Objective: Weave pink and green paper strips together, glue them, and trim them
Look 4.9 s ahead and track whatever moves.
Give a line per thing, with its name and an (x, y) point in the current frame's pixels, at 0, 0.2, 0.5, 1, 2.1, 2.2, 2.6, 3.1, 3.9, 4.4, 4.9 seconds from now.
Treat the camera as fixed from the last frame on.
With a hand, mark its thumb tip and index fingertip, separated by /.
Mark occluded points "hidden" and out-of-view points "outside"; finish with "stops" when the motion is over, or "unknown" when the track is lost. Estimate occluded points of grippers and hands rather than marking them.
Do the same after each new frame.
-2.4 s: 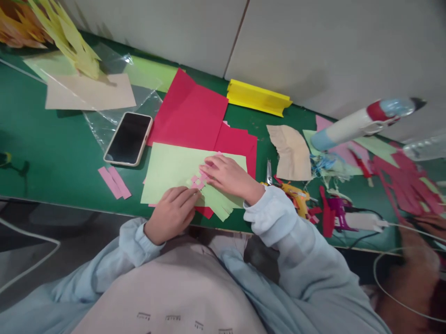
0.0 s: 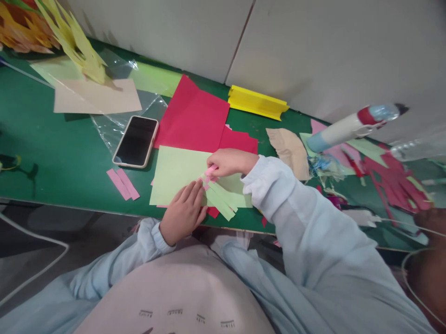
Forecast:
woven pink and green paper strips: (208, 180) (208, 181) (205, 189) (199, 191) (202, 192) (203, 192) (206, 181) (207, 187) (205, 194) (200, 196) (200, 193)
left hand: (207, 207)/(207, 189) (202, 203)/(205, 186) (185, 202)/(192, 190) (177, 206)/(186, 198) (191, 202)/(196, 192) (191, 202)/(197, 192) (199, 203)/(209, 190) (199, 204)/(208, 191) (204, 191)/(211, 190) (204, 185)/(204, 188) (186, 199)/(188, 200)
right hand: (212, 174)/(215, 174) (214, 171)/(212, 173) (208, 176)/(204, 177) (207, 181)/(205, 176) (214, 208)/(213, 203) (213, 210)/(213, 202) (212, 211)/(213, 203) (204, 212)/(209, 190) (207, 212)/(209, 198) (208, 211)/(209, 198) (207, 212)/(208, 208)

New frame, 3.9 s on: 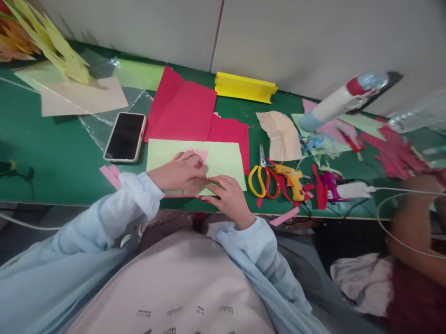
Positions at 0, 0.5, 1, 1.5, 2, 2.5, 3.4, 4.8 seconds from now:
left hand: (197, 179)/(204, 177) (196, 173)/(197, 177) (179, 187)/(181, 189) (181, 197)/(184, 194) (184, 195)/(189, 188) (184, 195)/(188, 187) (188, 176)/(200, 171) (189, 176)/(201, 173)
right hand: (202, 198)/(203, 186) (202, 198)/(203, 186) (201, 198)/(202, 195) (200, 198)/(199, 191) (195, 196)/(198, 183) (195, 197)/(197, 184) (198, 199)/(198, 175) (197, 194)/(194, 185)

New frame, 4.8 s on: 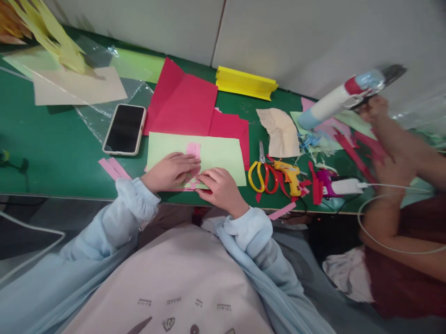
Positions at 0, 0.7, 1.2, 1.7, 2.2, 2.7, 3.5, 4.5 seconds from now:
left hand: (190, 171)/(202, 168) (187, 154)/(195, 143) (184, 181)/(191, 175) (185, 189)/(188, 182) (184, 190)/(190, 182) (186, 188)/(190, 175) (185, 188)/(190, 180) (190, 193)/(200, 180)
right hand: (198, 188)/(195, 179) (197, 189)/(196, 185) (196, 191)/(197, 186) (197, 191)/(197, 188) (198, 191)/(198, 188) (197, 191)/(196, 180) (200, 191)/(198, 180) (206, 197)/(202, 188)

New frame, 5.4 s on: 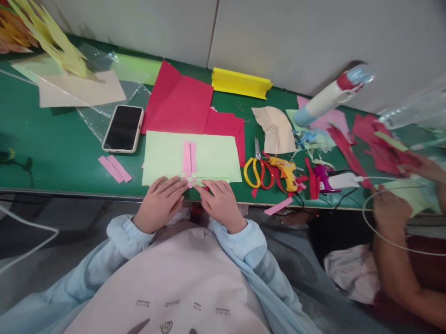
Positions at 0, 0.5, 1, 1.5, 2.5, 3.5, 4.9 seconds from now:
left hand: (181, 197)/(192, 186) (187, 183)/(193, 171) (183, 183)/(193, 172) (184, 185)/(191, 174) (184, 185)/(192, 175) (185, 186)/(191, 181) (198, 194)/(201, 174)
right hand: (203, 196)/(195, 186) (203, 196)/(194, 186) (202, 196)/(193, 186) (199, 193)/(196, 181) (194, 187)/(195, 176) (207, 197)/(207, 179) (271, 178)/(265, 177)

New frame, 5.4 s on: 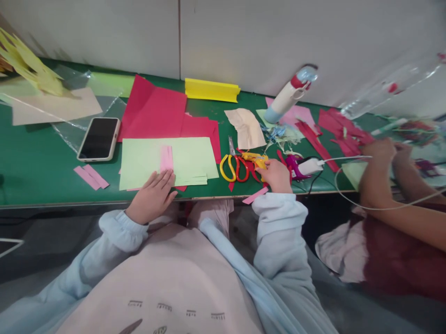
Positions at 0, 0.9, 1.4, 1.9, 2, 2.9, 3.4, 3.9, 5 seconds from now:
yellow hot glue gun: (259, 161) (247, 158) (224, 165) (213, 165) (213, 165) (221, 162) (221, 165) (217, 173) (208, 185)
left hand: (176, 192)/(176, 175) (173, 189)/(176, 173) (172, 190)/(178, 180) (177, 189)/(178, 184) (178, 187)/(177, 185) (175, 179)/(173, 176) (171, 182)/(180, 173) (176, 184)/(180, 174) (162, 189)/(174, 179)
right hand: (256, 168)/(264, 164) (246, 172)/(247, 168) (214, 183)/(223, 173) (207, 183)/(214, 166) (207, 182)/(215, 166) (217, 171)/(221, 170) (219, 175)/(220, 170) (213, 182)/(214, 178) (209, 196)/(207, 198)

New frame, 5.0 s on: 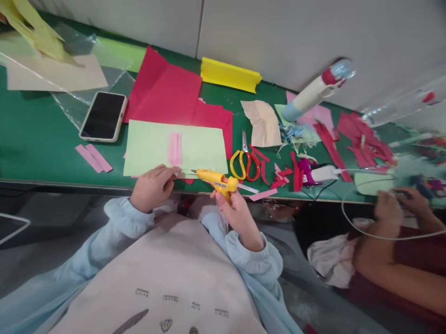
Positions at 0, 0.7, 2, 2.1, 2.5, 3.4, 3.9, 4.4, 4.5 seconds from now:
yellow hot glue gun: (219, 182) (204, 187) (204, 187) (205, 188) (205, 188) (205, 185) (204, 185) stops
right hand: (218, 193)/(214, 195) (202, 197)/(200, 197) (203, 198)/(203, 198) (203, 199)/(203, 199) (203, 199)/(201, 196) (203, 197)/(202, 195) (202, 197)/(200, 194) stops

